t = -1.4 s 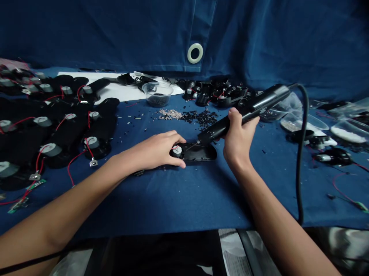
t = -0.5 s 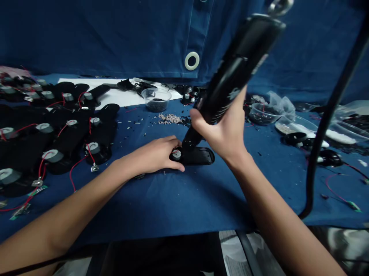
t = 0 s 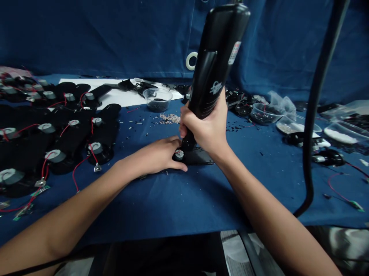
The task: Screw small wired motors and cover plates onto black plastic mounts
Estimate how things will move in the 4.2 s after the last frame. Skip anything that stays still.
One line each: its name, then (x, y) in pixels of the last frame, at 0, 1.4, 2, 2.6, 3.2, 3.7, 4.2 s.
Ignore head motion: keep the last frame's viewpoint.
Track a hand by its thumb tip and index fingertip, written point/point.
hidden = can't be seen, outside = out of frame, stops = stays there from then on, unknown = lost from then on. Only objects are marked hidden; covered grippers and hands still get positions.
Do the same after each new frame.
black corded electric screwdriver: (210, 77) (208, 80) (218, 88) (277, 33) (269, 111) (241, 138) (239, 142)
oblong black plastic mount with motor: (192, 157) (193, 157) (196, 158) (196, 156) (100, 73) hidden hidden
left hand: (189, 168)/(185, 148) (189, 167)/(188, 146) (190, 168)/(188, 152) (189, 169)/(190, 148) (108, 92)/(99, 89) unknown
right hand: (178, 108)/(177, 101) (180, 100)/(181, 95) (184, 148)/(182, 148) (194, 133)/(191, 131) (232, 133)/(227, 135) (225, 151)/(225, 157) (222, 154)/(226, 162)

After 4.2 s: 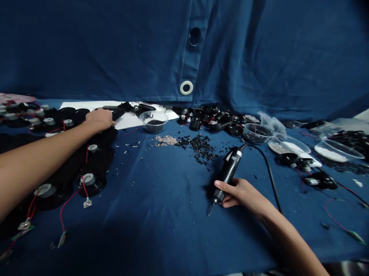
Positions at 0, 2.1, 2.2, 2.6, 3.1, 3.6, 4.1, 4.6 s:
black corded electric screwdriver: (227, 176) (235, 171) stops
wired motor on round black mount: (321, 181) hidden hidden (169, 171) (170, 173) (174, 177) stops

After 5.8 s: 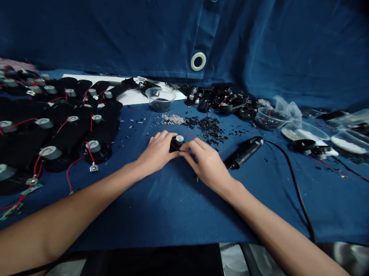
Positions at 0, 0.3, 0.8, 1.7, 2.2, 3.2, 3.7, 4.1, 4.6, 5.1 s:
right hand: (184, 152)/(182, 152) (184, 153)/(183, 146) (186, 152)/(185, 150) (187, 151)/(184, 149) (185, 153)/(179, 151) (184, 154)/(178, 151) (184, 154)/(177, 152) (184, 155)/(178, 153) (183, 157)/(181, 158) (185, 157)/(181, 159)

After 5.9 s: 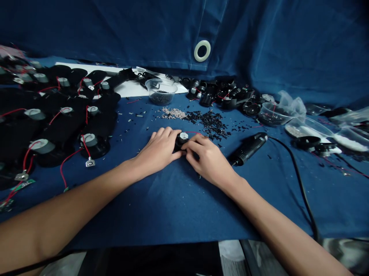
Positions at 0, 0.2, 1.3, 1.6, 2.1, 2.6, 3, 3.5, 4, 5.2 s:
black corded electric screwdriver: (249, 150) (249, 150) (249, 150) (249, 150) (248, 147) (251, 141) (260, 130) (252, 130) (248, 127) (233, 128)
left hand: (182, 151)/(182, 133) (183, 151)/(182, 133) (183, 153)/(188, 136) (171, 137)/(177, 127) (167, 117)/(168, 119) (167, 109)/(167, 110) (162, 111)/(165, 108) (163, 108)/(163, 109) (178, 108)/(182, 106) (208, 140)/(203, 144)
right hand: (188, 151)/(182, 151) (192, 147)/(186, 147) (192, 145)/(190, 146) (197, 143)/(194, 145) (247, 131)/(254, 136) (241, 135)/(250, 133) (262, 120)/(262, 125) (252, 121)/(253, 126) (249, 120)/(245, 125) (233, 122)/(229, 126)

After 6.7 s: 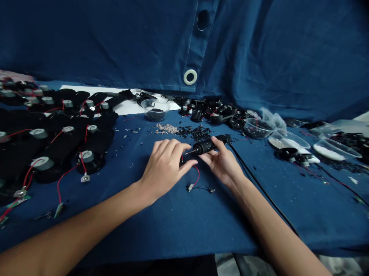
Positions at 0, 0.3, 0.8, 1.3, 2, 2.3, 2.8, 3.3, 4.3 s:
black corded electric screwdriver: (210, 145) (212, 144) (224, 147) (233, 160) stops
left hand: (194, 160)/(189, 151) (185, 154)/(185, 154) (195, 159)/(189, 147) (196, 192)/(188, 183) (179, 166)/(181, 165) (177, 165)/(177, 165) (180, 175)/(181, 173) (179, 172)/(178, 171) (170, 158)/(172, 157)
right hand: (212, 139)/(208, 143) (213, 139)/(209, 142) (226, 140)/(224, 149) (228, 154)/(243, 147) (187, 167)/(182, 163) (204, 159)/(188, 160) (188, 163)/(186, 157) (183, 164)/(186, 154) (177, 158)/(173, 158)

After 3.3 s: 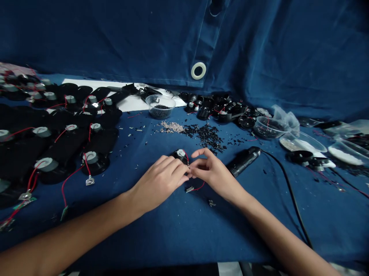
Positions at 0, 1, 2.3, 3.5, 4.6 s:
black corded electric screwdriver: (243, 161) (243, 161) (241, 164) (243, 136) (241, 126)
left hand: (186, 178)/(185, 175) (177, 161)/(179, 159) (178, 166)/(183, 167) (184, 168)/(184, 170) (182, 168)/(183, 169)
right hand: (191, 169)/(194, 157) (184, 162)/(180, 161) (233, 153)/(254, 150) (236, 124)/(236, 129) (217, 125)/(222, 131)

